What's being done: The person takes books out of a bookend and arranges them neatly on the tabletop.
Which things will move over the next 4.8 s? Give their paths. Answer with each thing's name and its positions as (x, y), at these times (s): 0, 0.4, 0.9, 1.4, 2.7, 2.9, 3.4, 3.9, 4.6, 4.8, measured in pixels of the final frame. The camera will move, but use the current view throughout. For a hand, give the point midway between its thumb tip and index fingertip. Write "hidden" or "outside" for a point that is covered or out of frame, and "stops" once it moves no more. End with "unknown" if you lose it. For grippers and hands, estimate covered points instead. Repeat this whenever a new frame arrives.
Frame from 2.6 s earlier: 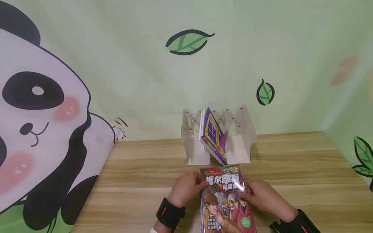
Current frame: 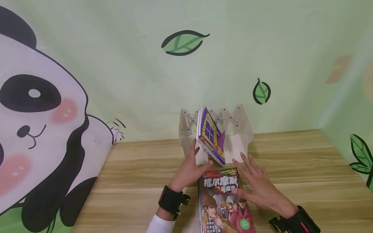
pale lavender book with red and yellow title: (199, 127) (199, 128) (199, 129) (194, 123) (177, 112) (183, 115) (197, 140) (213, 161) (218, 167) (220, 160)
left hand: (200, 147) (202, 137) (202, 136) (195, 135) (172, 128) (174, 133) (186, 152) (196, 166) (195, 163) (194, 161)

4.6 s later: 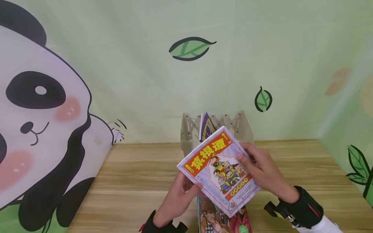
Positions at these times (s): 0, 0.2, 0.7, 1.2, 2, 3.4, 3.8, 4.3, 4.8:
pale lavender book with red and yellow title: (220, 171) (222, 164) (222, 170) (224, 182) (224, 193) (224, 207) stops
left hand: (198, 167) (196, 164) (194, 162) (197, 164) (200, 171) (200, 178) (199, 179) (199, 172) (203, 171)
right hand: (230, 149) (235, 148) (235, 156) (236, 168) (232, 174) (231, 184) (231, 184) (230, 177) (229, 177)

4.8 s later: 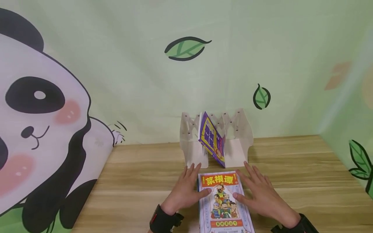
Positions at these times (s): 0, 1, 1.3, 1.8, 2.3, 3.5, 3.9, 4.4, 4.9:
purple and yellow book: (212, 139) (212, 139) (212, 139) (212, 140) (209, 134) (197, 123) (198, 128) (204, 141) (206, 155)
left hand: (203, 171) (203, 140) (202, 136) (201, 134) (199, 131) (186, 132) (186, 138) (187, 150) (190, 162)
right hand: (229, 176) (230, 175) (231, 176) (231, 176) (232, 174) (233, 135) (226, 129) (223, 123) (219, 128)

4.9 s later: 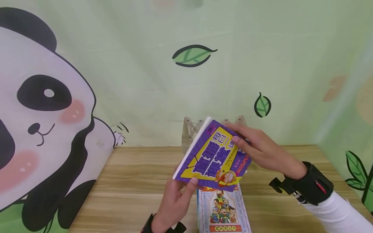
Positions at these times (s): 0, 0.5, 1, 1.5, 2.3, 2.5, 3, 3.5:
purple and yellow book: (214, 155) (216, 159) (221, 167) (224, 180) (224, 194) (225, 196) (224, 201) hidden
left hand: (194, 164) (195, 169) (201, 172) (200, 172) (200, 178) (200, 180) (200, 185) unknown
right hand: (223, 132) (229, 139) (237, 151) (238, 163) (235, 176) (234, 177) (234, 183) unknown

